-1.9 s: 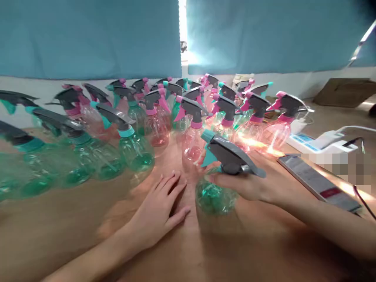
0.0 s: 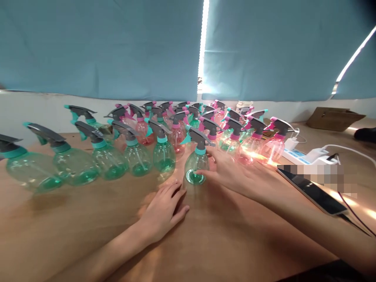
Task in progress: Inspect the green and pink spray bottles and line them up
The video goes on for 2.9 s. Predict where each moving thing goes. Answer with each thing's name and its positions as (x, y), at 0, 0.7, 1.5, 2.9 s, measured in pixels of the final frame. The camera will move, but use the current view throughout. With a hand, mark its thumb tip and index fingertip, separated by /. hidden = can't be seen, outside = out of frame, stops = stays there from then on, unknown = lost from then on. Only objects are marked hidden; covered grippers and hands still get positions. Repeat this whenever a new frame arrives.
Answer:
green spray bottle: (197, 161) (187, 148) stops
pink spray bottle: (210, 139) (210, 139) (209, 144) (233, 185)
left hand: (186, 207)/(186, 191) (187, 206)/(188, 191) (193, 202)/(195, 192) (238, 203)/(226, 170)
right hand: (198, 169)/(200, 151) (186, 157)/(189, 137) (204, 144)/(211, 134) (294, 195)/(299, 180)

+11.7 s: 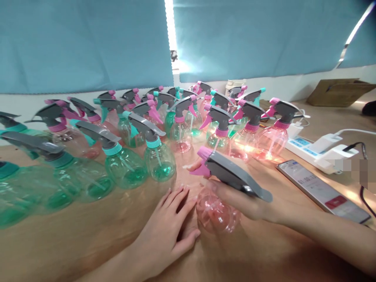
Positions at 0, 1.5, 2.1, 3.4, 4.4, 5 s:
right hand: (205, 182)/(189, 174) (205, 183)/(210, 188) (206, 184)/(192, 174) (210, 179)/(195, 170) (208, 181)/(198, 173) (209, 180)/(196, 169)

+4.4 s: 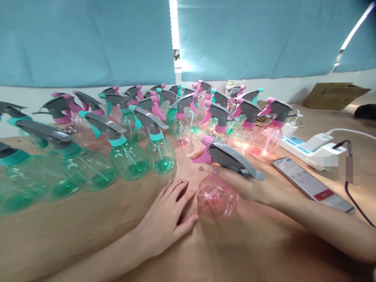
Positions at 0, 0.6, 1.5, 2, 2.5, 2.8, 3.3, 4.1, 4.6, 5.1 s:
pink spray bottle: (220, 185) (220, 185) (219, 185) (222, 186) (219, 185) (219, 184) (220, 184) (195, 150) (188, 143) (189, 141)
left hand: (196, 216)/(196, 192) (196, 216)/(197, 193) (196, 216)/(196, 193) (195, 215)/(195, 192) (194, 214)/(195, 193) (194, 215)/(195, 194) (194, 214)/(196, 194) (190, 215)/(191, 197) (192, 217)/(197, 204) (189, 213)/(200, 206)
right hand: (207, 169)/(198, 162) (208, 168)/(196, 159) (206, 168)/(202, 167) (209, 167)/(211, 172) (203, 167)/(197, 163) (202, 169)/(201, 170) (204, 179)/(197, 149) (190, 157)/(197, 139) (187, 151)/(195, 129) (217, 138)/(225, 126)

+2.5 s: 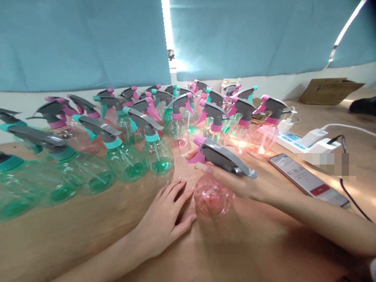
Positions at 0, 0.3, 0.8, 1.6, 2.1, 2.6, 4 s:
pink spray bottle: (216, 184) (216, 184) (216, 183) (192, 150) (184, 144) stops
pink spray bottle: (214, 132) (214, 132) (214, 132) (214, 132) (214, 132) (214, 132) outside
left hand: (193, 214)/(193, 193) (193, 215)/(193, 194) (193, 214)/(194, 194) (188, 215)/(189, 197) (190, 217)/(195, 204) (186, 213)/(197, 206) unknown
right hand: (198, 167)/(193, 164) (196, 169)/(196, 170) (199, 179)/(192, 150) (187, 158)/(194, 140) (183, 151)/(190, 130) (213, 137)/(221, 126) (226, 238)/(233, 219)

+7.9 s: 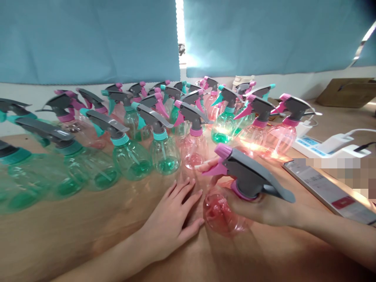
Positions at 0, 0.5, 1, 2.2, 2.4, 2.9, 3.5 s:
right hand: (216, 191)/(200, 169) (219, 193)/(206, 179) unknown

